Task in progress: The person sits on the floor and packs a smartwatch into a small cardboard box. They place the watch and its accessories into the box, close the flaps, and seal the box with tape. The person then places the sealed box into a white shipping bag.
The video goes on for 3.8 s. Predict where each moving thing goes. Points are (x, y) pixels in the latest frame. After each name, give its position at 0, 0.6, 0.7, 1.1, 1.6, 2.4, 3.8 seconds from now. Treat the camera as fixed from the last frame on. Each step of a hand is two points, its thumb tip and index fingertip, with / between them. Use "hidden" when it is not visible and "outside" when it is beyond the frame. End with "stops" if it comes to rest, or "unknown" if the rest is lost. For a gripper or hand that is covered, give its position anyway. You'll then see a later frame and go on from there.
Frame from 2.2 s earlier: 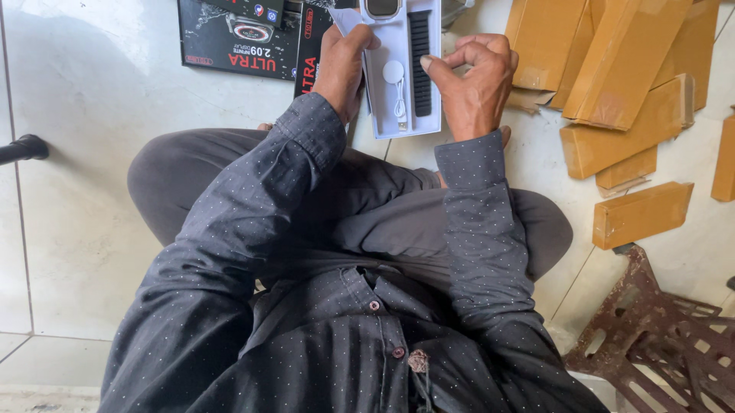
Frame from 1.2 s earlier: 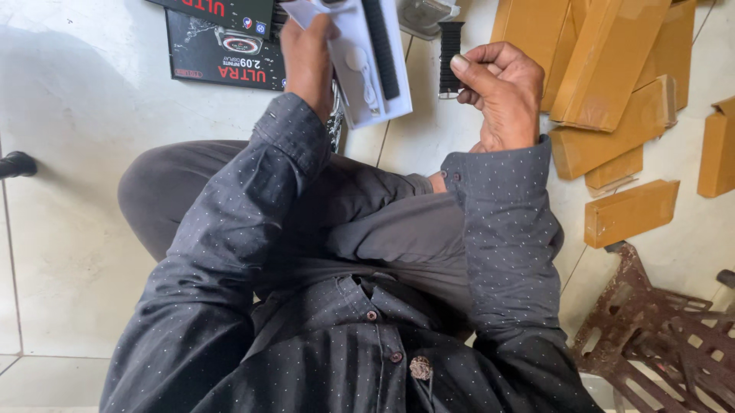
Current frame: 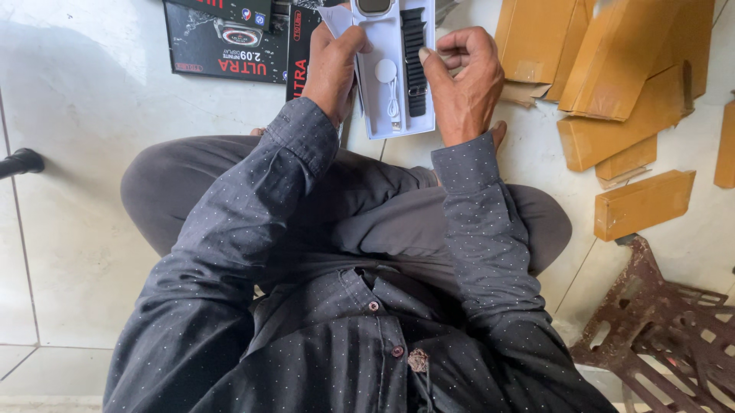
short black watch strap with buckle: (415, 55) (413, 62) (414, 62) (421, 56) (419, 55) (415, 55) (416, 84)
folded white paper manual: (338, 25) (342, 25) (348, 49) (352, 40) (330, 30) (352, 37) (400, 53)
left hand: (362, 43)/(372, 29) (358, 19)/(370, 11) (336, 2)/(363, 1) outside/(367, 9) outside/(335, 7) outside/(335, 17) (381, 12)/(393, 26)
right hand: (423, 52)/(440, 41) (424, 53)/(424, 45) (425, 52)/(424, 44) (432, 46)/(431, 39) (430, 47)/(431, 38) (428, 48)/(427, 39) (408, 54)/(410, 60)

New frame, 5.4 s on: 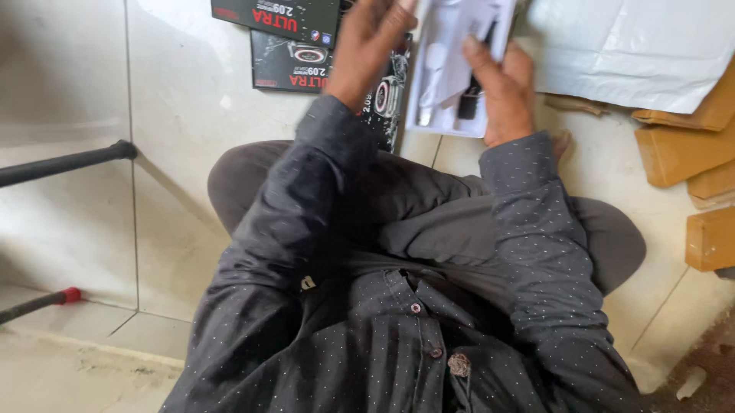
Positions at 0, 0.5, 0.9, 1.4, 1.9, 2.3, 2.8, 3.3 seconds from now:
white smartwatch tray: (459, 60) (500, 54) (492, 51) (489, 49) (450, 69) (453, 74) (448, 79) (482, 93)
short black watch strap with buckle: (474, 76) (515, 64) (515, 59) (513, 58) (470, 82) hidden hidden hidden
folded white paper manual: (464, 53) (503, 41) (499, 38) (496, 39) (451, 59) (448, 58) hidden hidden
black ULTRA smartwatch box lid: (385, 92) (385, 92) (385, 92) (438, 64) (488, 66) (555, 81) (564, 82) (609, 83)
black ULTRA smartwatch box lid: (277, 16) (282, 13) (285, 10) stops
right hand: (471, 42)/(464, 33) (539, 12)/(530, 9) (537, 24)/(538, 32) (537, 16)/(537, 22) (462, 47)/(454, 40) (446, 59)/(450, 54) (487, 62)/(461, 29) (516, 41)/(486, 26)

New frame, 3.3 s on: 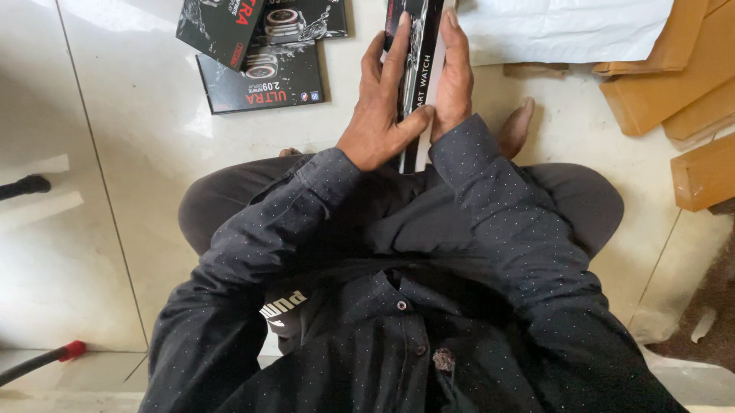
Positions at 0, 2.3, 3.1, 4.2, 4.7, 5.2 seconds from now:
black ULTRA smartwatch box lid: (412, 71) (281, 34) (245, 30) outside outside outside
white shipping bag: (565, 28) hidden (375, 81) (379, 21) (388, 44) (397, 70)
left hand: (425, 116)/(397, 27) (229, 6)/(254, 3) (179, 17)/(223, 15) outside outside outside

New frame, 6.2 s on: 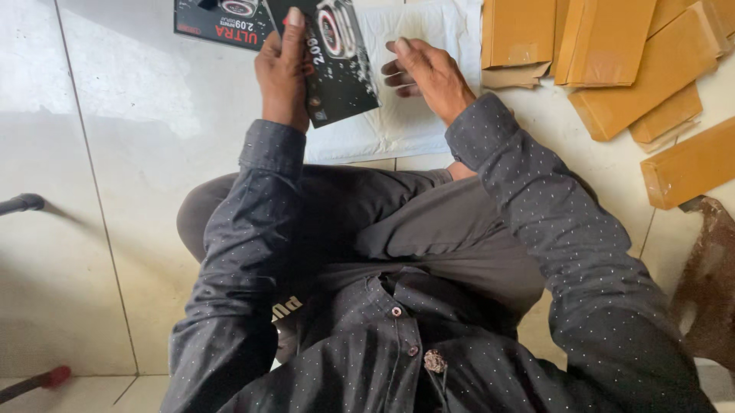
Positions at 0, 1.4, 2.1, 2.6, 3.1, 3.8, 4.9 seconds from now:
black ULTRA smartwatch box lid: (328, 55) (376, 79) (376, 79) (376, 79) (376, 79) (376, 79) (467, 13)
small brown cardboard box: (519, 31) (520, 41) (501, 19) (391, 70) (390, 58) (385, 67) (360, 93)
left hand: (292, 12)/(303, 41) (363, 65)/(367, 76) (282, 10)/(347, 30) (380, 99)/(381, 58) (381, 78)/(364, 29) (346, 53)/(362, 35) (317, 36)/(354, 39)
right hand: (397, 58)/(388, 59) (501, 42)/(541, 14) (466, 82)/outside (449, 37)/outside (424, 38)/(417, 27) (447, 28)/(428, 21) (510, 10)/outside

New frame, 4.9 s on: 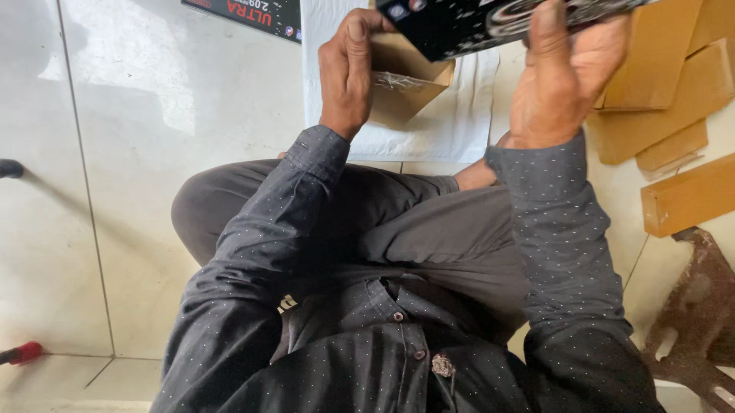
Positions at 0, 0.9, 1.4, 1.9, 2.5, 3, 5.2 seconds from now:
black ULTRA smartwatch box lid: (505, 14) (378, 42) hidden hidden hidden hidden hidden
small brown cardboard box: (404, 80) (380, 83) (431, 57) (398, 46) (404, 94) (407, 123) (388, 41)
left hand: (350, 19)/(382, 29) (318, 9)/(347, 25) (418, 70)/(369, 25) (339, 43)/(361, 32) (406, 50)/(384, 8) (400, 49)/(391, 57) outside
right hand: (548, 16)/outside (397, 83)/(402, 33) (471, 24)/outside (475, 10)/outside (438, 35)/(436, 15) (460, 29)/(447, 30) outside

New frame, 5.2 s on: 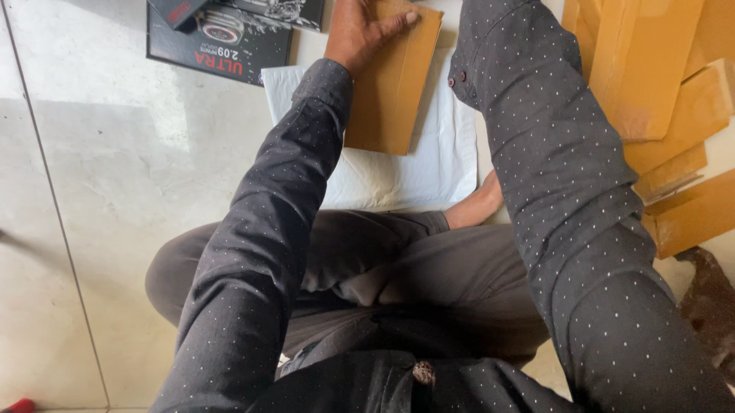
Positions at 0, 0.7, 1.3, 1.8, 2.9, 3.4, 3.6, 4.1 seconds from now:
small brown cardboard box: (388, 80) (391, 91) (368, 113) (372, 252) (419, 191) (451, 170) (457, 175) (466, 180)
left hand: (413, 19)/(401, 5) (405, 30)/(396, 8) (389, 43)/(370, 21) (396, 180)/(380, 170) (426, 147)/(390, 125) (452, 188)/(423, 149) (459, 190)/(424, 146) (451, 207)/(451, 143)
right hand: outside (423, 3)/(420, 21) (436, 14)/(434, 22) (428, 19)/(426, 35) (463, 138)/(461, 158) (458, 174)/(464, 192) (462, 179)/(468, 198) (464, 195)/(456, 202)

